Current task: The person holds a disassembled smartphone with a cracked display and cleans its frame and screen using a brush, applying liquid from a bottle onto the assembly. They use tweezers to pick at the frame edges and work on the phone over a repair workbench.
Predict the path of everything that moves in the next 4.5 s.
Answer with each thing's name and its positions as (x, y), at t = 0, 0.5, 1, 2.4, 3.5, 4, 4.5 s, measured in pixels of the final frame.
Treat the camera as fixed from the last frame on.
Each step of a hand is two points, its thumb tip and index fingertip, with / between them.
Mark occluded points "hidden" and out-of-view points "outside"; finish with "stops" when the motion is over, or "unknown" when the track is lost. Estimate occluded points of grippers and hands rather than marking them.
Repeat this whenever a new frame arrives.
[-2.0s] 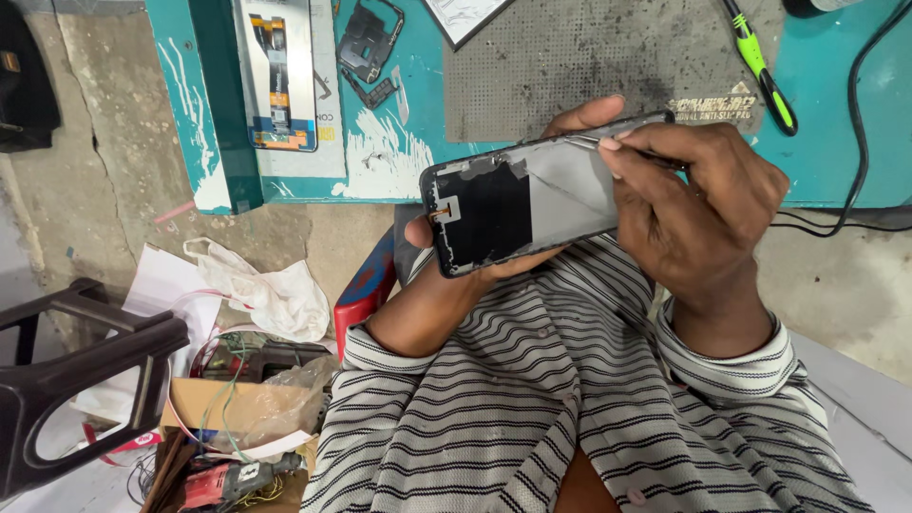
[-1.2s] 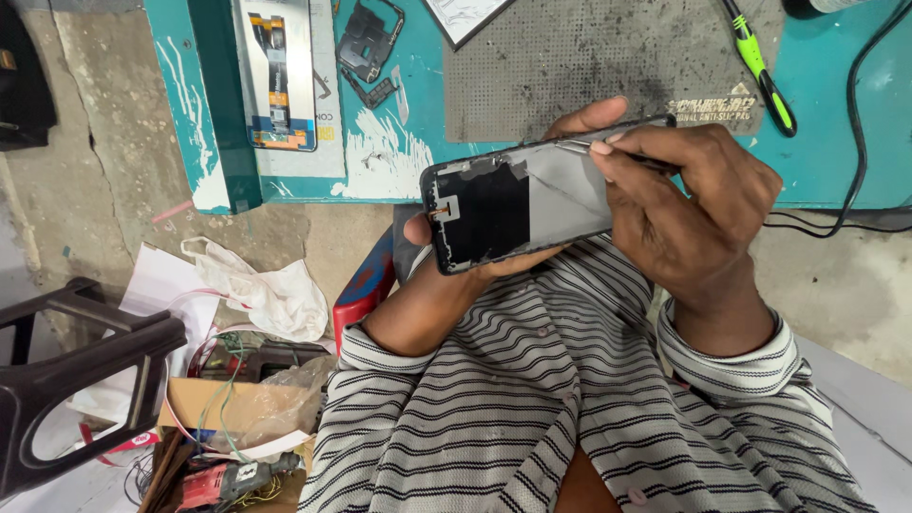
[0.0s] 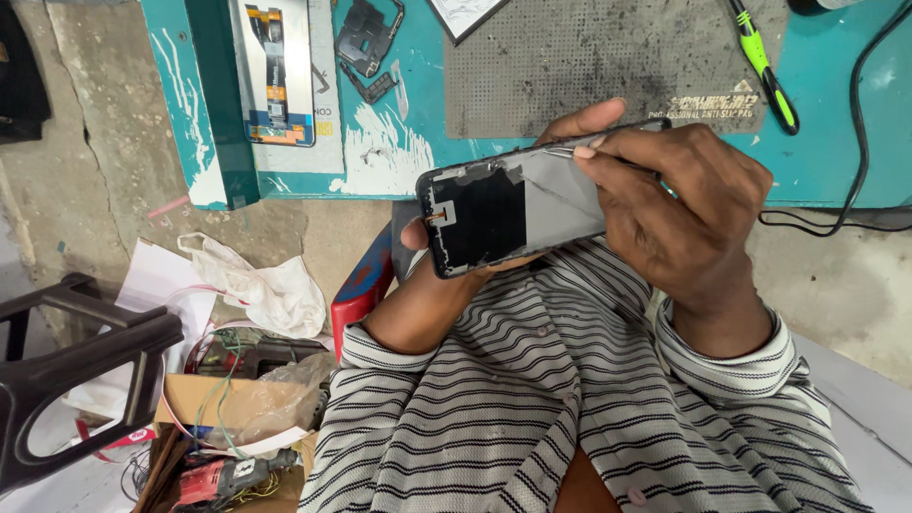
disassembled smartphone frame: (543, 197) (593, 222) (690, 251) (642, 233) (628, 239) (637, 245) (672, 255)
metal tweezers: (624, 165) (712, 189) hidden (889, 173) (833, 213) (864, 218) outside
left hand: (402, 226)/(585, 137) (463, 253)/(655, 140) (580, 345)/(667, 127) (543, 253)/(702, 140) (615, 208)/(699, 184) (605, 212)/(718, 181) (538, 285)/(762, 159)
right hand: (609, 161)/(587, 154) (667, 181)/(674, 181) (735, 230)/(744, 227) (882, 181)/outside (790, 216)/(817, 191) (809, 217)/(832, 191) (873, 199)/(909, 181)

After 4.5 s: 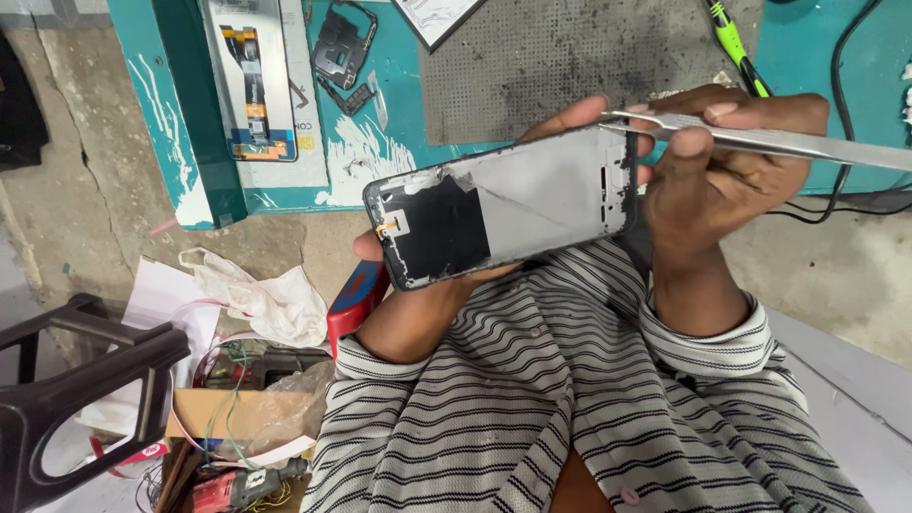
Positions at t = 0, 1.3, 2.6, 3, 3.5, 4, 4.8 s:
metal tweezers: (770, 141) (789, 119) (781, 134) (792, 143) (809, 158) (748, 77) (660, 36)
left hand: (351, 242)/(596, 103) (348, 242)/(599, 102) (455, 188)/(597, 131) (338, 236)/(602, 111) (350, 238)/(614, 106) (378, 247)/(608, 91) (388, 242)/(601, 99)
right hand: (690, 131)/(733, 111) (718, 96)/(746, 97) (689, 126)/(733, 110) (700, 119)/(743, 115) (711, 117)/(759, 118) (713, 63)/(718, 63) (671, 54)/(681, 37)

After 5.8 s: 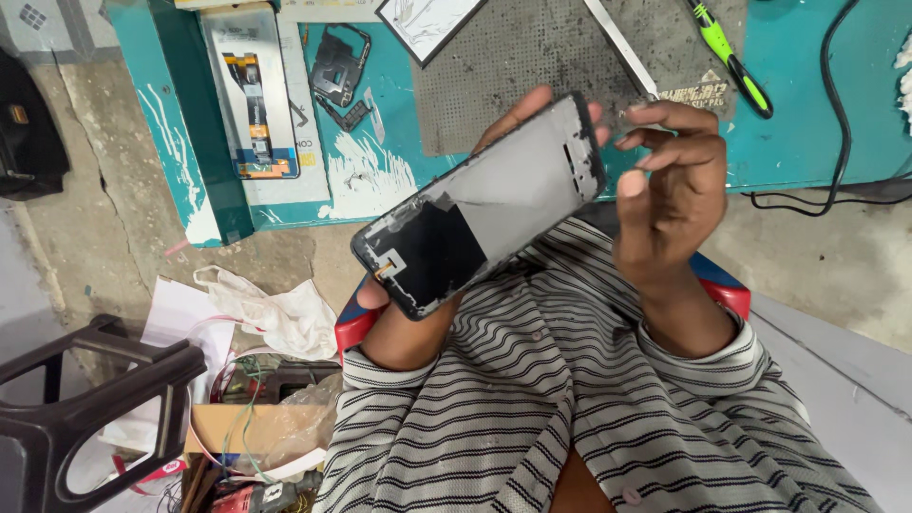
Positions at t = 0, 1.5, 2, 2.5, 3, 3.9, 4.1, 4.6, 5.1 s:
disassembled smartphone frame: (480, 205) (466, 203) (464, 195) (468, 190) (540, 56) (511, 85) (505, 90) (501, 92) (519, 72)
left hand: (483, 155)/(536, 105) (502, 87)/(576, 91) (500, 88)/(570, 82) (512, 81)/(583, 91) (445, 137)/(432, 62) (465, 99)/(457, 81) (464, 99)/(456, 85) (468, 102)/(462, 94) (495, 118)/(471, 61)
right hand: (633, 173)/(654, 158) (622, 142)/(635, 134) (626, 120)/(633, 127) (599, 143)/(594, 166) (642, 130)/(629, 125) (607, 173)/(607, 150) (597, 187)/(604, 177) (589, 196)/(591, 161) (598, 182)/(600, 151)

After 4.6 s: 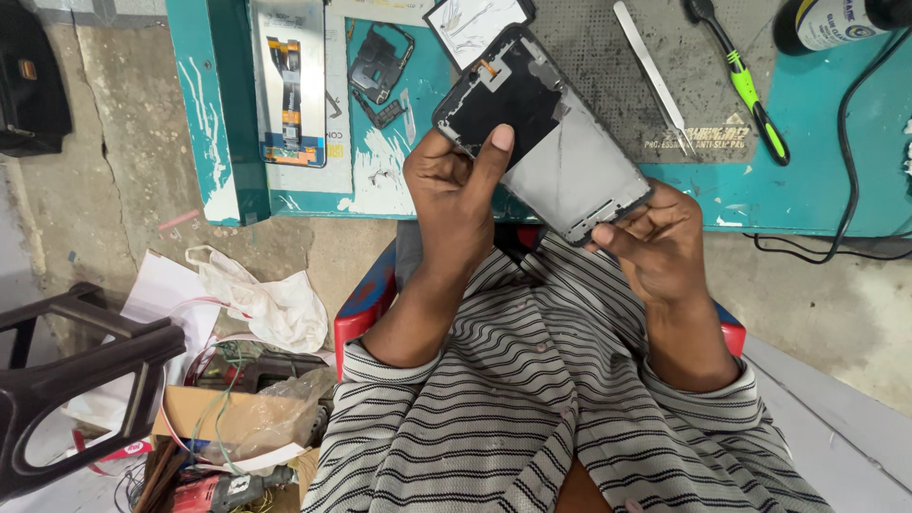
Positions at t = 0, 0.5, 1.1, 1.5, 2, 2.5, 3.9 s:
disassembled smartphone frame: (542, 134) (560, 120) (569, 112) (555, 124) (566, 109) stops
left hand: (508, 136)/(503, 128) (530, 154)/(515, 102) (535, 150)/(523, 97) (520, 167)/(502, 105) (473, 197)/(451, 142) (599, 357)/(643, 291) (599, 300)/(576, 183)
right hand: (600, 230)/(605, 200) (609, 219)/(614, 192) (622, 208)/(639, 211) (612, 201)/(634, 161) (640, 147)/(664, 127) (526, 290)/(580, 179) (576, 215)/(620, 127)

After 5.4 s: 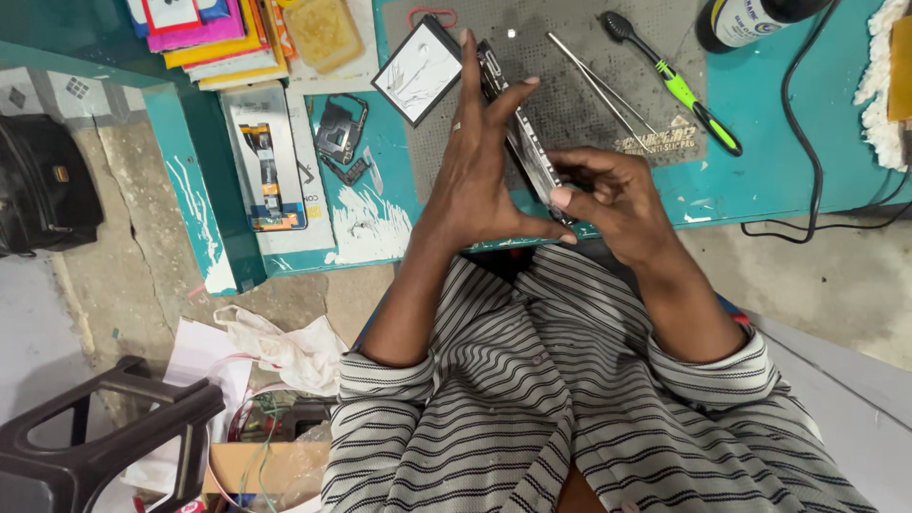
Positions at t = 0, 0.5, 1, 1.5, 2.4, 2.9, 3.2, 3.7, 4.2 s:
disassembled smartphone frame: (524, 135) (490, 197) (466, 232) (444, 206) (428, 212) (431, 213) (431, 213) (436, 208) (440, 218)
dark brown bottle: (752, 19) (748, 21) (792, 17) (665, 202) (684, 214) (690, 212) (701, 216) (698, 228) (694, 224)
left hand: (573, 238)/(526, 77) (560, 283)/(461, 148) (514, 280)/(432, 182) (382, 162)/(379, 73) (361, 170)/(354, 70) (365, 169)/(359, 67) (382, 161)/(362, 93) (376, 163)/(368, 69) (376, 174)/(374, 75)
right hand: (555, 195)/(547, 156) (713, 58)/(889, 4) (714, 56)/outside (641, 223)/(648, 238) (652, 235)/(641, 265) (658, 226)/(645, 268) (657, 236)/(641, 275) (658, 244)/(628, 290) (659, 239)/(625, 282)

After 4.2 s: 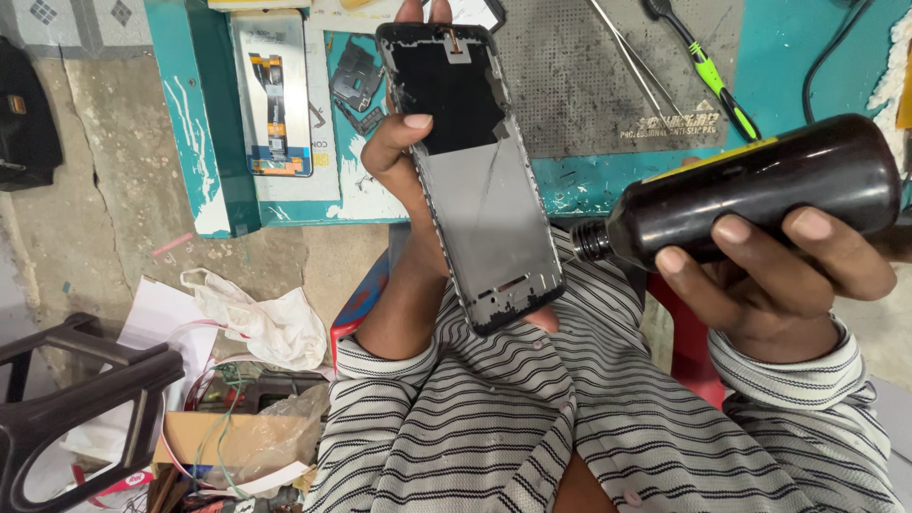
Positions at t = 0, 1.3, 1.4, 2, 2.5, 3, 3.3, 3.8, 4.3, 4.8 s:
disassembled smartphone frame: (472, 177) (477, 185) (476, 186) (476, 190) (479, 195) (485, 205) (494, 213) (501, 224) (508, 236) (515, 244)
dark brown bottle: (747, 194) (734, 163) (730, 161) (726, 146) (721, 139) (725, 128) (731, 123) (735, 114) (747, 100) (756, 90)
left hand: (414, 121)/(422, 18) (416, 127)/(421, 11) (418, 125)/(420, 8) (418, 133)/(423, 10) (419, 135)/(430, 15) (427, 146)/(437, 23) (462, 159)/(427, 86) (482, 177)/(457, 179) (492, 185)/(468, 147) (533, 243)/(476, 201)
right hand: (689, 220)/(657, 256) (669, 211)/(659, 228) (666, 211)/(656, 225) (660, 188)/(657, 201) (666, 169)/(652, 191) (666, 160)/(656, 184) (670, 166)/(660, 181) (665, 161)/(657, 173) (683, 146)/(669, 160) (707, 133)/(676, 156)

